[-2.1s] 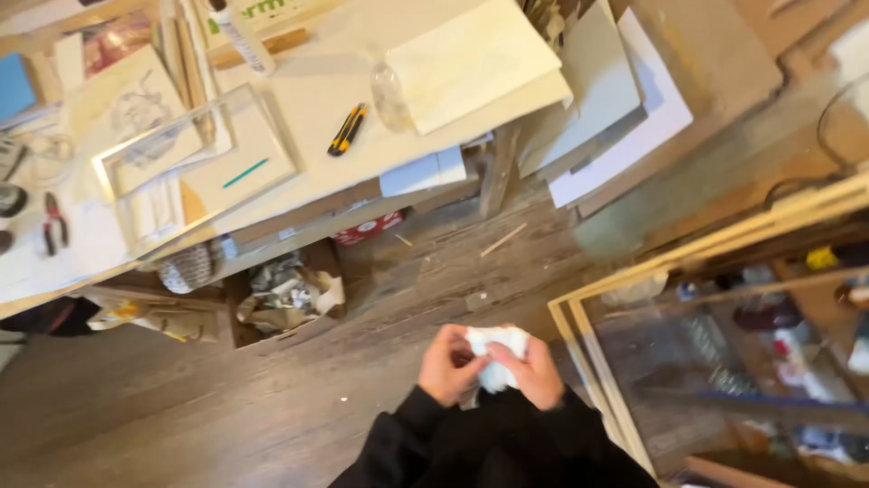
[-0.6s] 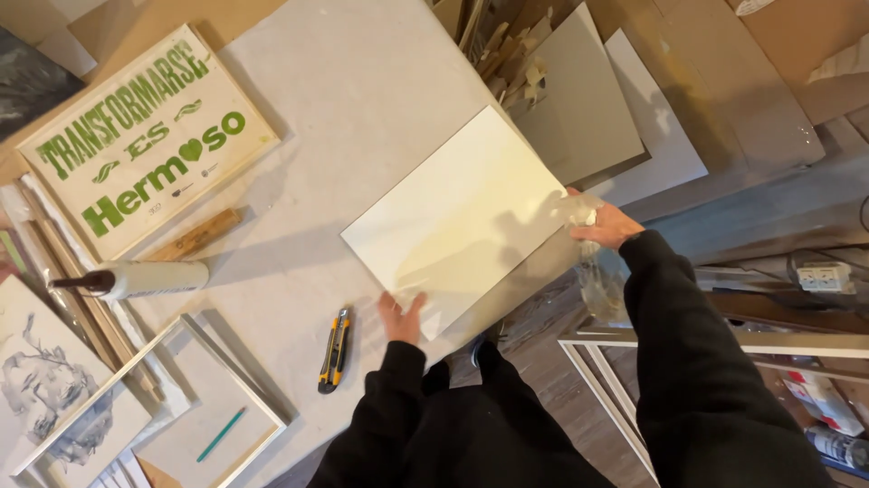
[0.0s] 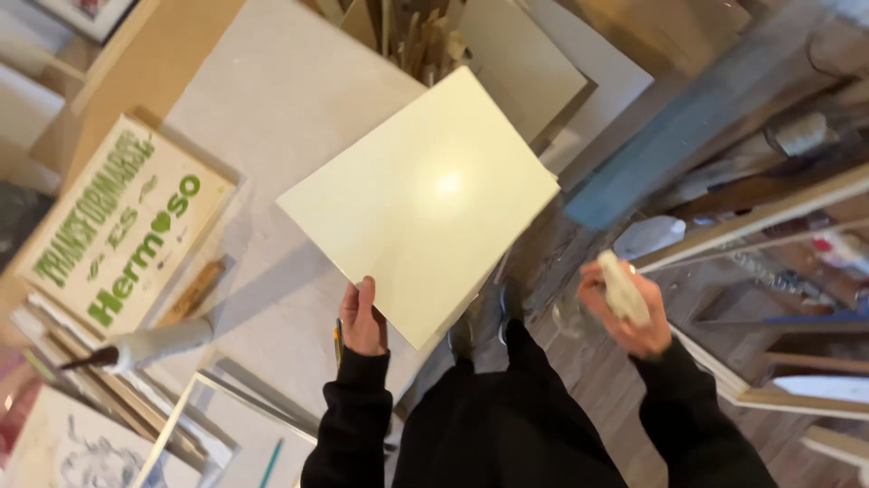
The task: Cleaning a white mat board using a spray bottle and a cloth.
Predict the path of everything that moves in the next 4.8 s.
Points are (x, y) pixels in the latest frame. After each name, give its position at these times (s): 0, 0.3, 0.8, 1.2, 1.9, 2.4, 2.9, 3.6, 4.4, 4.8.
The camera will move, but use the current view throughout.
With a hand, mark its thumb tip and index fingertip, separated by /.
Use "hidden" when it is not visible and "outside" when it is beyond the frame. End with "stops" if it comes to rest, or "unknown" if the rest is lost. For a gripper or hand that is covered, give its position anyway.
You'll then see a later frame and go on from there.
white mat board: (421, 206) (549, 268) (681, 377) (716, 412) (659, 356) (571, 374) (558, 289) (600, 322) (646, 371) (626, 366)
clear spray bottle: (600, 301) (616, 442) outside outside outside (502, 328) (343, 260) (373, 273) stops
small white cloth: hidden hidden hidden hidden hidden hidden hidden (663, 337) (560, 297) (529, 374)
left hand: (368, 281)/(375, 264) (465, 285)/(491, 274) (586, 363)/(615, 354) (603, 396)/(634, 386) (544, 369)/(568, 349) (504, 356)/(526, 354) (479, 341)/(491, 333) (496, 346)/(521, 328) (517, 387)/(543, 367) (498, 396)/(531, 373)
right hand: (582, 293)/(586, 270) (588, 411)/(594, 401) outside outside outside (476, 318)/(466, 305) (327, 266)/(333, 243) (658, 337)/(675, 304) (579, 317)/(564, 298) (557, 408)/(535, 402)

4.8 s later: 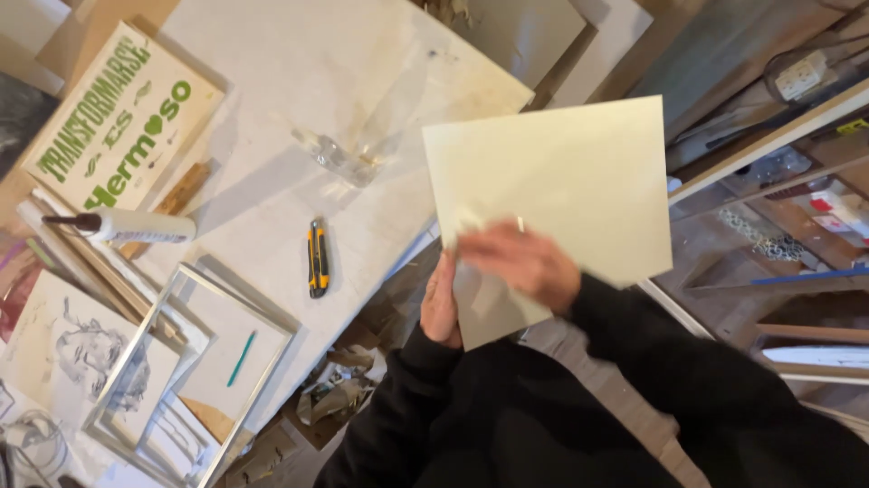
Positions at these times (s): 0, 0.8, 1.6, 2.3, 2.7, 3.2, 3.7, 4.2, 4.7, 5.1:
white mat board: (550, 210) (567, 204) (571, 193) (583, 193) (580, 183) (575, 195) (588, 170) (590, 155) (574, 180) (582, 199)
small white cloth: (464, 228) (446, 161) (484, 195) (587, 195) (638, 217) (797, 224) (805, 209) (582, 259) (564, 262) outside
left hand: (440, 260)/(475, 246) (457, 270)/(481, 250) (454, 257)/(478, 231) (449, 247)/(483, 236) (446, 254)/(471, 238) (435, 239)/(467, 225) (440, 225)/(468, 207) (446, 223)/(461, 202) (436, 235)/(454, 215) (432, 240)/(473, 231)
right hand: (490, 264)/(467, 251) (468, 196)/(445, 174) (512, 233)/(492, 198) (601, 234)/(590, 207) (662, 269)/(648, 235) (819, 226)/(818, 205) (806, 248)/(805, 216) (597, 292)/(579, 272) (595, 300)/(565, 277) outside

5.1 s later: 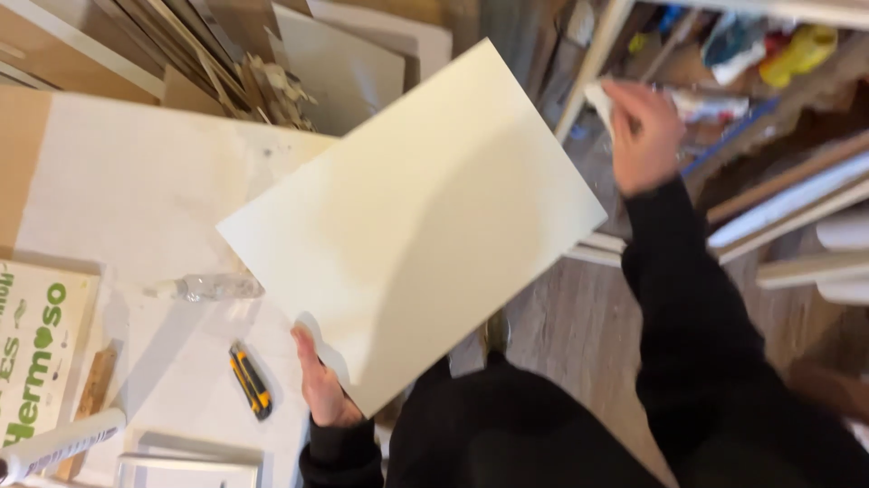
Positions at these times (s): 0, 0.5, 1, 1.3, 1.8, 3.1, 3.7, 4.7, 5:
white mat board: (414, 224) (402, 212) (403, 202) (395, 196) (389, 197) (413, 203) (407, 195) (395, 196) (428, 217)
small white cloth: (599, 100) (489, 124) (449, 143) (391, 403) (470, 183) (359, 338) (368, 349) (412, 342) (362, 301)
left hand: (295, 326)/(339, 296) (312, 319)/(342, 281) (315, 311)/(342, 272) (301, 300)/(336, 261) (298, 304)/(332, 263) (319, 299)/(363, 267) (308, 292)/(345, 253) (305, 303)/(333, 264) (339, 316)/(357, 283)
right hand: (612, 107)/(603, 85) (512, 120)/(501, 104) (474, 155)/(456, 138) (430, 389)/(396, 390) (487, 187)/(486, 179) (408, 348)/(372, 349) (415, 342)/(383, 339) (445, 340)/(421, 340) (397, 304)/(368, 306)

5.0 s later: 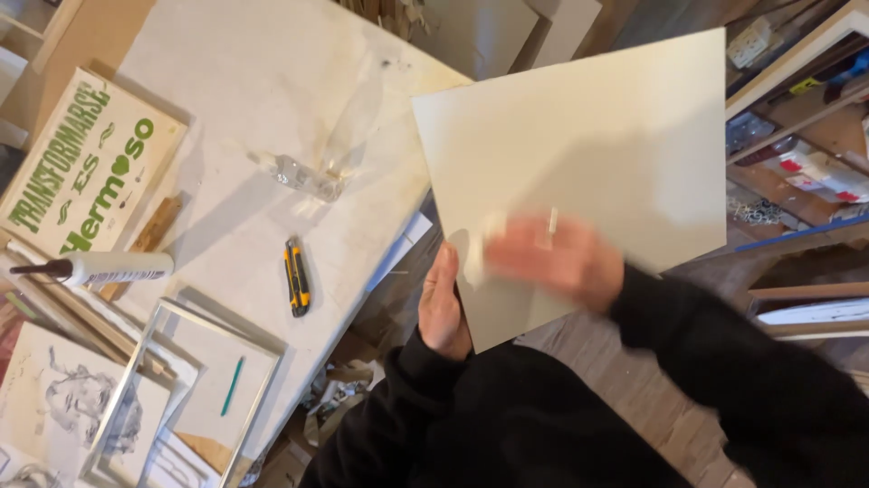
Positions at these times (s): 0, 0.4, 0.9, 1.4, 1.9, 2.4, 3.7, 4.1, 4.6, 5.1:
white mat board: (577, 183) (571, 200) (553, 181) (555, 193) (551, 179) (528, 178) (498, 152) (492, 129) (471, 109) (452, 104)
small white cloth: (486, 241) (453, 169) (437, 218) (428, 141) (438, 188) (514, 60) (692, 23) (707, 57) (530, 200) (677, 71)
left hand: (446, 248)/(470, 222) (447, 262)/(468, 240) (437, 257)/(456, 236) (450, 259)/(471, 237) (444, 254)/(466, 242) (425, 261)/(439, 236) (358, 259)/(380, 227) (344, 242)/(354, 207) (328, 239)/(344, 198) (291, 272)/(325, 221)
right hand: (517, 258)/(494, 249) (478, 195)/(447, 177) (468, 229)/(436, 213) (474, 201)/(436, 174) (462, 196)/(439, 174) (532, 94)/(523, 71) (671, 77)/(685, 39) (672, 115)/(676, 81) (554, 230)/(537, 214) (693, 96)/(688, 72)

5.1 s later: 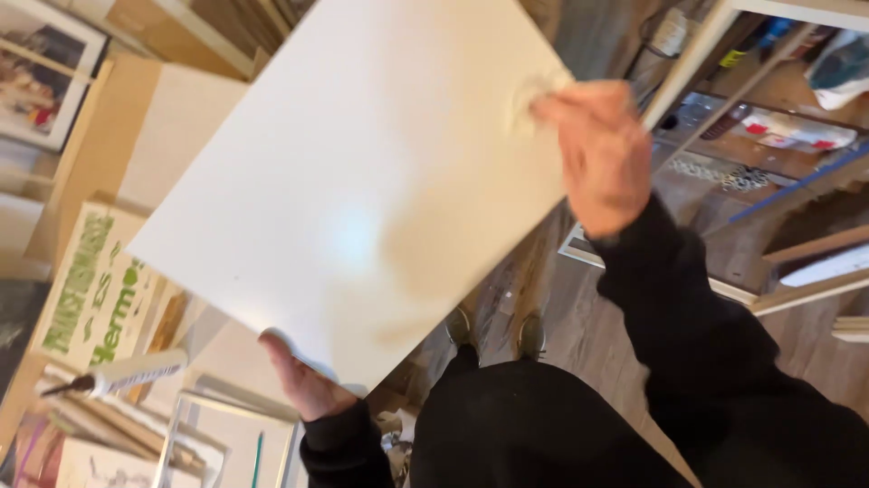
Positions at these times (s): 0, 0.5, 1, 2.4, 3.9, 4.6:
white mat board: (373, 169) (349, 171) (240, 217) (196, 220) (259, 203) (140, 262)
small white cloth: (530, 106) (362, 199) (308, 335) (281, 187) (440, 218) (411, 234)
left hand: (258, 349)/(287, 296) (235, 376)/(243, 334) (170, 475)/(176, 414) outside/(154, 425) (207, 431)/(208, 383) outside/(136, 462)
right hand: (549, 121)/(539, 104) (407, 234)/(372, 207) (324, 337)/(309, 334) (345, 232)/(302, 239) (455, 178)/(420, 169) (398, 187)/(378, 189)

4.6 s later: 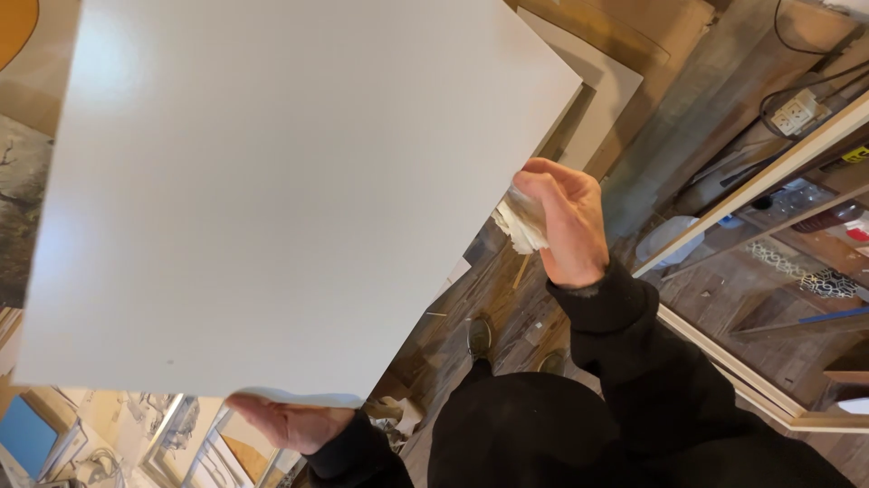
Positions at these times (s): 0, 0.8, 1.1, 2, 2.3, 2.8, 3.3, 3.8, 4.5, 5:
white mat board: (278, 176) (276, 175) (281, 173) (485, 233) (450, 192) (435, 176) (427, 166) stops
small white cloth: (520, 222) (517, 209) (517, 210) (595, 190) (551, 158) (474, 123) (455, 109) (462, 116) (459, 110) (466, 114)
left hand: (231, 401)/(221, 343) (233, 407)/(215, 362) (233, 407)/(215, 365) (495, 324)/(493, 306) (483, 270)/(481, 260) (495, 242)/(491, 242) (467, 175)/(437, 144) stops
right hand: (524, 177)/(505, 174) (529, 174)/(506, 169) (518, 169)/(501, 166) (597, 184)/(589, 174) (555, 158)/(553, 143) (483, 126)/(472, 117) (459, 111)/(457, 108) (466, 117)/(463, 114) stops

